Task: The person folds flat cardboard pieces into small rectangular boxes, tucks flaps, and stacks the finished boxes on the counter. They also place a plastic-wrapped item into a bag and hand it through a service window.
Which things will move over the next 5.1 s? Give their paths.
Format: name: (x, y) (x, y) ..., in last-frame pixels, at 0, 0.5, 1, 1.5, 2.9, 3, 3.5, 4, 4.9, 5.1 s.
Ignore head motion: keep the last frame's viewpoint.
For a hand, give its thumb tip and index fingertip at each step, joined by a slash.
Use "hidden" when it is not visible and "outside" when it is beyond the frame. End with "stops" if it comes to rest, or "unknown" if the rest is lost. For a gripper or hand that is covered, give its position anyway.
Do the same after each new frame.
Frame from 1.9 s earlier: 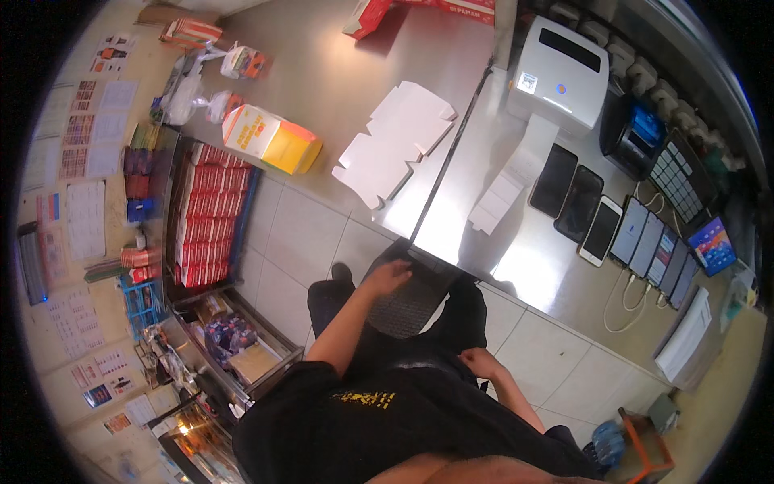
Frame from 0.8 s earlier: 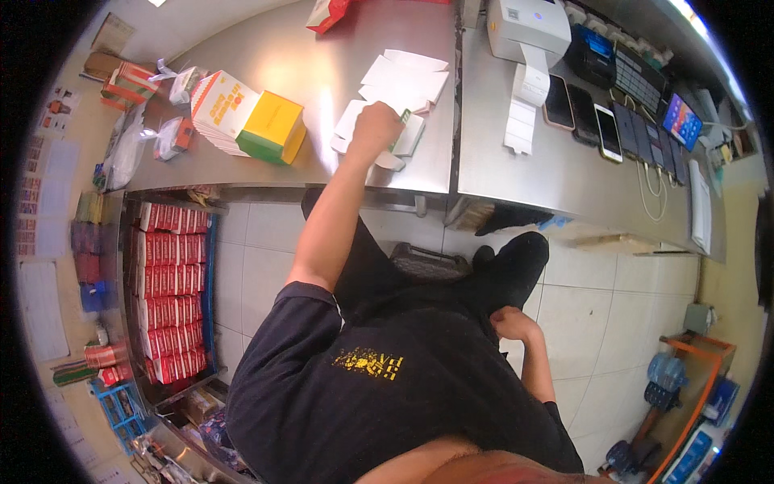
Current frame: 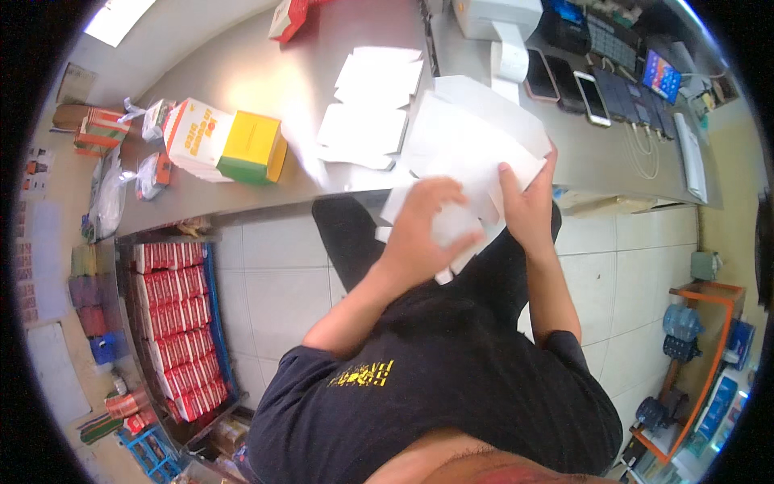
printed cardboard burger box: (462, 169) (444, 219) (453, 226) (457, 224) (434, 209) (441, 208) (482, 216) (511, 201) (515, 209) (508, 209)
left hand: (467, 227)/(460, 204) (428, 191)/(424, 182) (448, 203)/(445, 196) (450, 200)/(449, 195) (439, 201)/(437, 194) (423, 195)/(411, 187) (459, 213)/(464, 203) (468, 218)/(469, 210) (465, 221)/(462, 204) (464, 221)/(461, 204)
right hand: (504, 160)/(524, 133) (468, 187)/(472, 184) (461, 197)/(463, 199) (463, 196)/(467, 199) (473, 200)/(475, 197) (495, 197)/(496, 194) (509, 206)/(520, 201) (488, 219)/(490, 210) (481, 226)/(474, 217) (481, 226)/(474, 217)

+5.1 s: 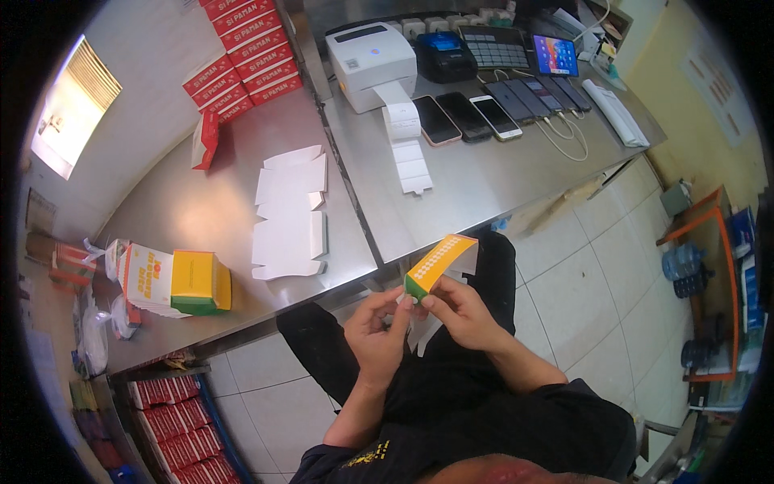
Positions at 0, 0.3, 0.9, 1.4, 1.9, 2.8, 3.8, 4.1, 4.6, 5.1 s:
printed cardboard burger box: (435, 278) (436, 274) (437, 287) (450, 269) (344, 300) (356, 336) (400, 288) (401, 280) (420, 288) (444, 301)
left hand: (407, 303)/(397, 288) (417, 308)/(406, 290) (416, 314)/(404, 311) (402, 328)/(381, 305) (378, 318)/(355, 301) (377, 320)/(375, 303) (361, 314)/(349, 306) (354, 309)/(349, 294) (395, 310)/(388, 298) (394, 304)/(385, 292)
right hand: (423, 302)/(415, 295) (428, 303)/(426, 293) (420, 310)/(420, 303) (404, 323)/(405, 301) (394, 323)/(383, 303) (395, 307)/(397, 305) (420, 279)/(427, 280) (432, 279)/(435, 285) (406, 294)/(405, 283) (412, 305)/(402, 297)

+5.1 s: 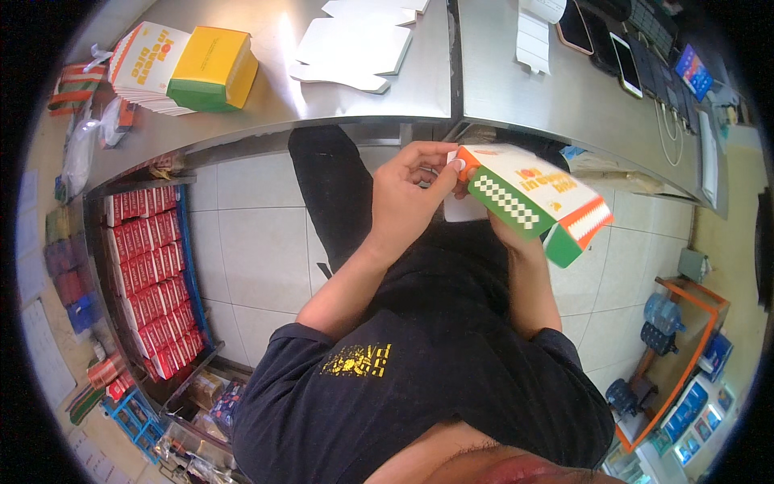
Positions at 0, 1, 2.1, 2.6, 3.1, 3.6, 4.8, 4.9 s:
printed cardboard burger box: (514, 194) (502, 172) (460, 183) (440, 194) (442, 169) (444, 189) (406, 173) (409, 173)
left hand: (459, 166)/(453, 148) (454, 174)/(452, 157) (421, 183)/(410, 165) (436, 140)/(432, 132) (455, 169)/(459, 145) (468, 173)/(466, 150) (441, 159)/(443, 147) (445, 157)/(444, 142)
right hand: (478, 178)/(467, 163) (467, 173)/(463, 160) (497, 162)/(528, 136) (459, 167)/(464, 147) (483, 174)/(488, 163) (480, 165)/(480, 161) (455, 161)/(464, 152) (459, 155)/(465, 145)

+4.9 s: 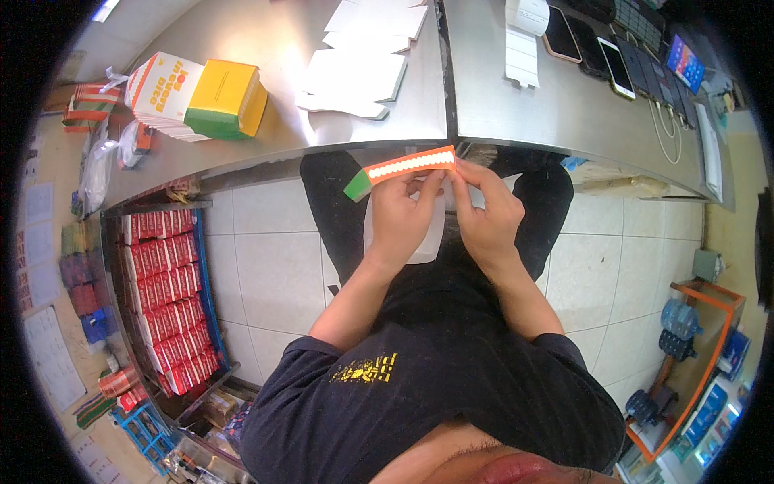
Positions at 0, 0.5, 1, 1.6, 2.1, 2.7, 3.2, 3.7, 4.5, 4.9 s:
printed cardboard burger box: (409, 194) (446, 207) (449, 202) (469, 203) (464, 209) (443, 227) (443, 226) (416, 177) (201, 78) (196, 89)
stack of nested yellow-green boxes: (196, 99) (196, 99) (196, 99) (196, 99) (196, 99) (196, 99) (196, 99) (196, 99) (196, 99) (205, 115)
left hand: (441, 176)/(440, 163) (418, 179)/(416, 161) (434, 176)/(430, 162) (438, 177)/(433, 161) (448, 184)/(434, 166) (421, 186)/(402, 132) (424, 184)/(434, 205) (395, 169)/(376, 144) (210, 69)/(191, 25) (181, 88)/(150, 81)
right hand: (454, 174)/(459, 164) (503, 161)/(503, 158) (464, 176)/(468, 162) (450, 178)/(447, 171) (451, 183)/(450, 170) (494, 175)/(493, 150) (475, 146)/(451, 159) (448, 171)/(448, 165) (216, 101)/(231, 37) (214, 111)/(218, 54)

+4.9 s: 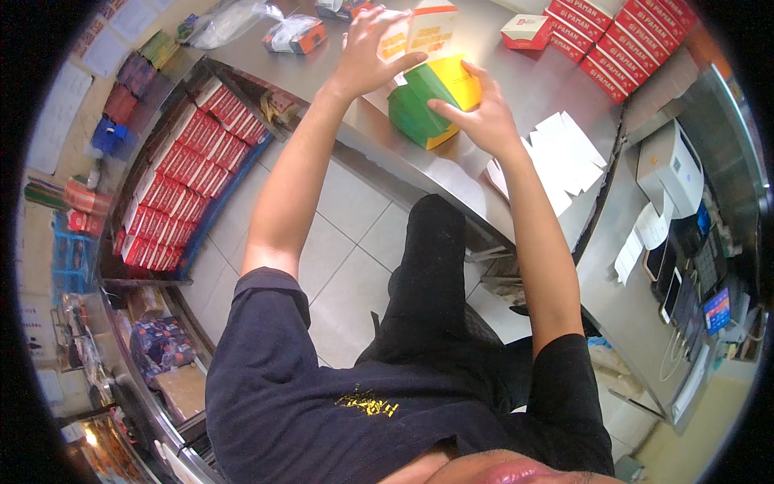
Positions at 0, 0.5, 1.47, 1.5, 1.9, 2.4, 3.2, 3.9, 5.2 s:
printed cardboard burger box: (429, 70) (438, 83) (433, 94) (432, 93) (435, 105) (434, 67) (428, 56) stops
printed cardboard burger box: (554, 163) (554, 163) (554, 163) (554, 163) (554, 163) (543, 173) (511, 213) (539, 293) (552, 315)
stack of nested yellow-green boxes: (417, 99) (418, 100) (423, 114) (421, 113) (429, 121) (425, 84) (425, 70) stops
left hand: (413, 52)/(394, 14) (400, 66)/(374, 33) (411, 81)/(378, 40) (408, 78)/(378, 37) (465, 97)/(468, 81) (447, 54)/(451, 38) (477, 205)/(480, 184) (542, 291)/(540, 262) (544, 291)/(547, 286)
right hand: (430, 106)/(466, 64) (442, 136)/(485, 91) (446, 145)/(467, 92) (444, 142)/(466, 90) (456, 151)/(477, 95) (521, 189)/(525, 178) (484, 255)/(496, 241) (554, 293)/(570, 277) (559, 309)/(564, 310)

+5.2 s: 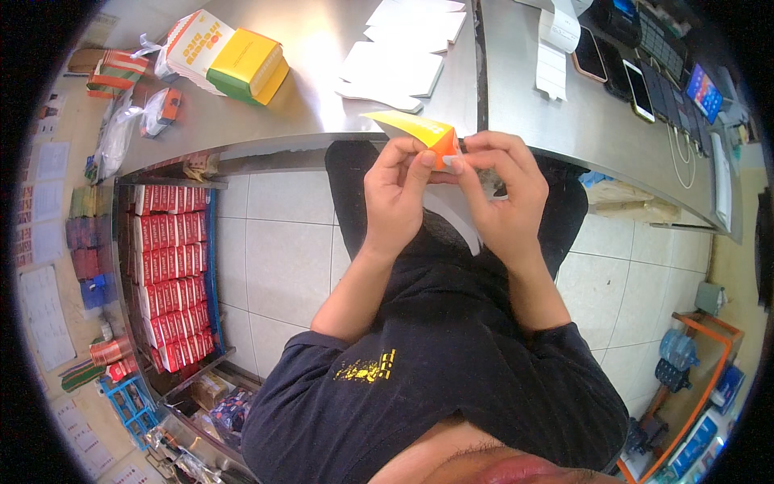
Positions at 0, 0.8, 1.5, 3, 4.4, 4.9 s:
printed cardboard burger box: (438, 172) (430, 167) (475, 154) (477, 152) (406, 151) (395, 184)
left hand: (429, 153)/(437, 146) (446, 159)/(446, 145) (435, 139)/(424, 110) (457, 154)/(440, 130) (427, 148)/(426, 138) (432, 164)/(439, 152)
right hand: (460, 161)/(468, 158) (457, 158)/(463, 154) (539, 134)/(545, 125) (458, 156)/(459, 137) (462, 154)/(467, 145) (457, 146)/(455, 155)

